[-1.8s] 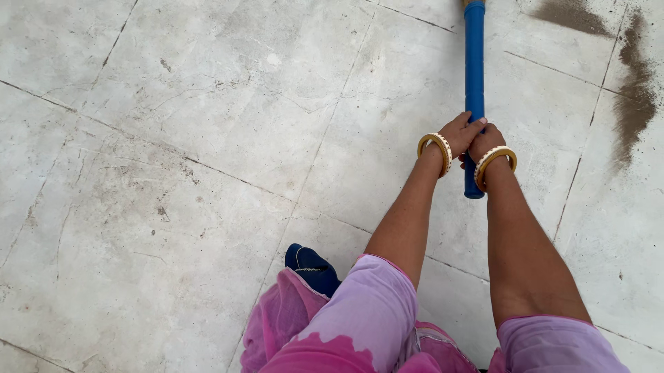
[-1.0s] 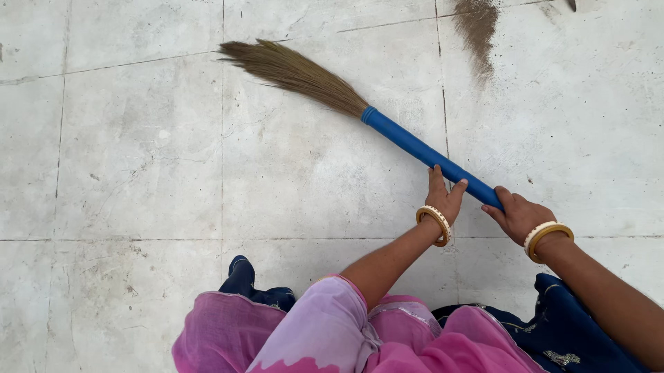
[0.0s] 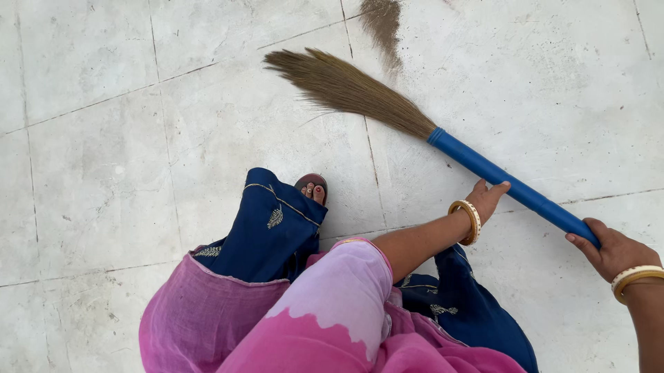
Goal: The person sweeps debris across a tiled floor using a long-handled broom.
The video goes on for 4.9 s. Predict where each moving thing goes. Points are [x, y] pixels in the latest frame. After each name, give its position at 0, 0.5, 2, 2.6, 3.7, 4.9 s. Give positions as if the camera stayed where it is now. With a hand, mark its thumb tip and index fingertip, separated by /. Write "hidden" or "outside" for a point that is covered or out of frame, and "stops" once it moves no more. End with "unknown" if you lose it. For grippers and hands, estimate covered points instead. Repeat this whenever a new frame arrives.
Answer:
grass broom with blue handle: [451, 147] [392, 3] [542, 186] [457, 81] [653, 283] outside
left hand: [509, 185]/[482, 181] [458, 75]/[437, 82] [415, 151]/[448, 141] [329, 132]/[349, 102] [513, 219]/[556, 216] outside
right hand: [565, 238]/[590, 231] [476, 107]/[499, 98] [470, 145]/[468, 168] [396, 97]/[397, 112] [581, 236]/[571, 239] outside

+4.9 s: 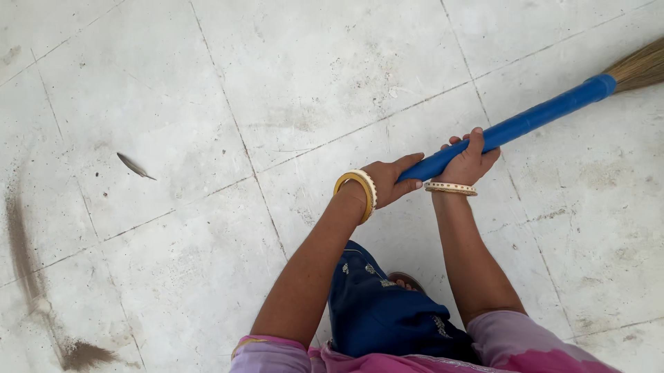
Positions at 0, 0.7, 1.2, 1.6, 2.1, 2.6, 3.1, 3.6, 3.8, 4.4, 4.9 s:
grass broom with blue handle: [569, 103] [341, 1] outside outside outside outside outside outside outside outside [122, 24]
left hand: [419, 186]/[415, 155] [418, 152]/[399, 139] [556, 178]/[551, 164] [476, 149]/[473, 141] [343, 51]/[351, 55] [403, 78]/[411, 45] outside outside outside outside [228, 71]/[231, 74]
right hand: [476, 127]/[478, 130] [371, 94]/[386, 81] [613, 128]/[634, 143] [447, 90]/[471, 71] [259, 26]/outside [430, 37]/[437, 42] outside outside outside outside [218, 71]/[208, 44]

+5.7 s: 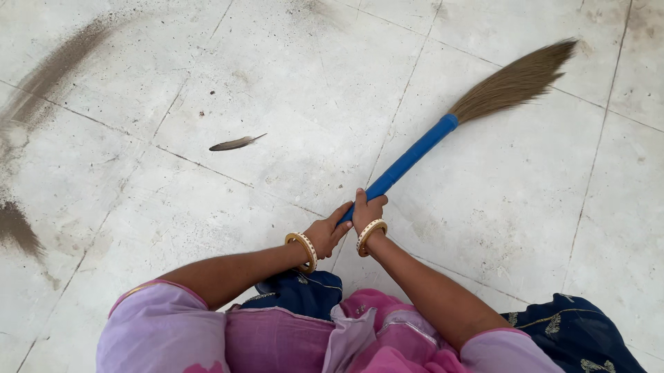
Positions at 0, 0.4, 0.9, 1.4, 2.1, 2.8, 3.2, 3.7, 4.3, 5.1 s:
grass broom with blue handle: [434, 137] [215, 54] [497, 67] outside outside [224, 121] [329, 152] [235, 45] [172, 209] [55, 352]
left hand: [351, 223]/[347, 204] [249, 157]/[239, 143] [432, 121]/[435, 97] [428, 50]/[411, 49] [377, 49]/[359, 45] [295, 117]/[282, 136] [384, 117]/[368, 143] [296, 62]/[284, 82] [239, 165]/[221, 191] [101, 255]/[117, 283]
right hand: [360, 192]/[373, 201] [233, 128]/[255, 122] [444, 84]/[447, 96] [407, 36]/[418, 41] [357, 27]/[370, 14] [338, 126]/[320, 106] [413, 117]/[404, 105] [331, 74]/[332, 59] [278, 171]/[272, 158] [154, 212]/[144, 204]

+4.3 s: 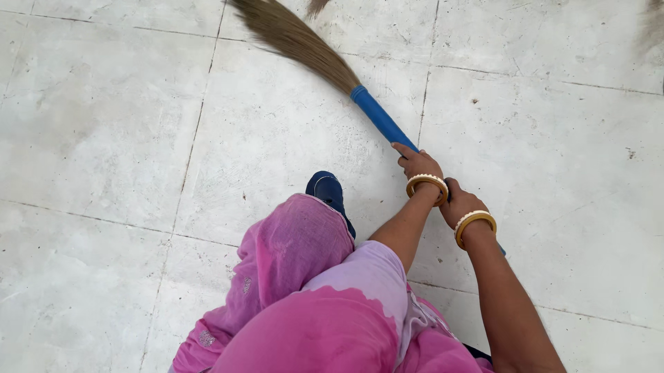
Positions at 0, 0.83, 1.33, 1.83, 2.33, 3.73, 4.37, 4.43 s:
grass broom with blue handle: [371, 108] [242, 67] outside [190, 18] outside [452, 126] outside outside
left hand: [429, 152]/[397, 142] [323, 71]/[300, 89] [429, 56]/[419, 45] [275, 37]/[259, 44] [453, 44]/[435, 34] [498, 185]/[529, 171] [599, 89]/[583, 63] [592, 72]/[560, 54]
right hand: [438, 193]/[447, 182] [370, 98]/[373, 87] [412, 80]/[423, 87] [299, 54]/[302, 43] [446, 49]/[462, 63] [568, 212]/[569, 201] [647, 113]/[655, 121] [631, 100]/[641, 104]

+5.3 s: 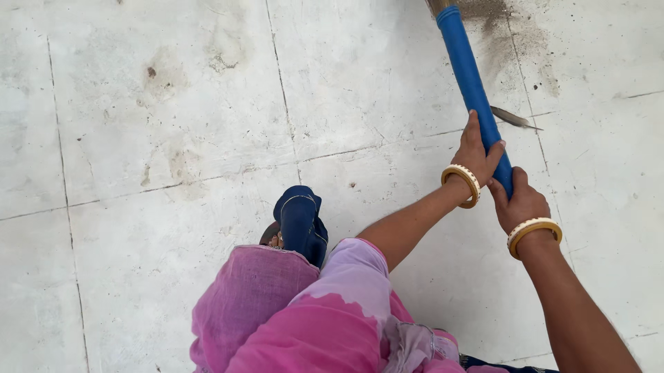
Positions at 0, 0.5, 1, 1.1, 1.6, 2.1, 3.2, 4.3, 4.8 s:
grass broom with blue handle: [462, 57] [478, 171] [498, 79] [505, 90] [392, 152] [402, 15] outside outside outside
left hand: [501, 150]/[466, 117] [545, 273]/[528, 223] [469, 134]/[472, 84] [437, 147]/[460, 101] [292, 191]/[321, 164] [338, 92]/[358, 39] [483, 75]/[472, 36] [556, 72]/[525, 53] outside
right hand: [492, 185]/[512, 182] [548, 286]/[569, 290] [502, 150]/[472, 152] [500, 141]/[473, 145] [345, 155]/[343, 169] [387, 16]/[385, 39] [503, 8]/[500, 27] outside outside

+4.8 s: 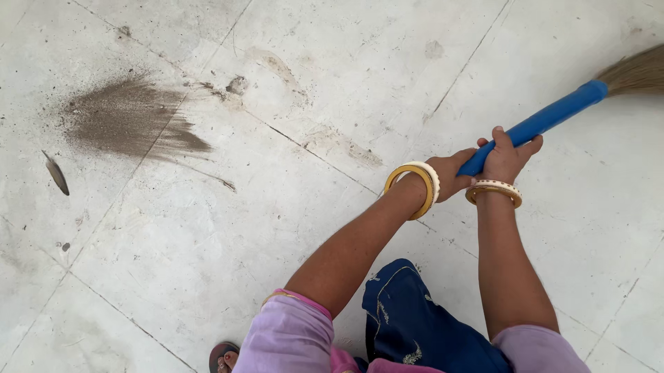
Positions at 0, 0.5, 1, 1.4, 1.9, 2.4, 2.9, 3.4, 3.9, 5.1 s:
grass broom with blue handle: [569, 107] [238, 82] [326, 150] [165, 220] [130, 224] [22, 240] [266, 64] [145, 42] outside outside
left hand: [469, 179]/[468, 147] [292, 172]/[276, 163] [255, 263]/[258, 219] [165, 358]/[155, 321] [126, 372]/[115, 335] [88, 343]/[68, 324] [225, 165]/[228, 130] [204, 127]/[192, 126] [277, 101]/[275, 73] [197, 94]/[180, 76]
right hand: [492, 131]/[532, 131] [258, 143]/[269, 99] [283, 184]/[300, 184] [163, 281]/[190, 267] [126, 294]/[152, 284] [52, 287]/[85, 268] [258, 91]/[269, 102] [177, 95]/[199, 87] [300, 39]/[310, 46] [188, 55]/[211, 48]

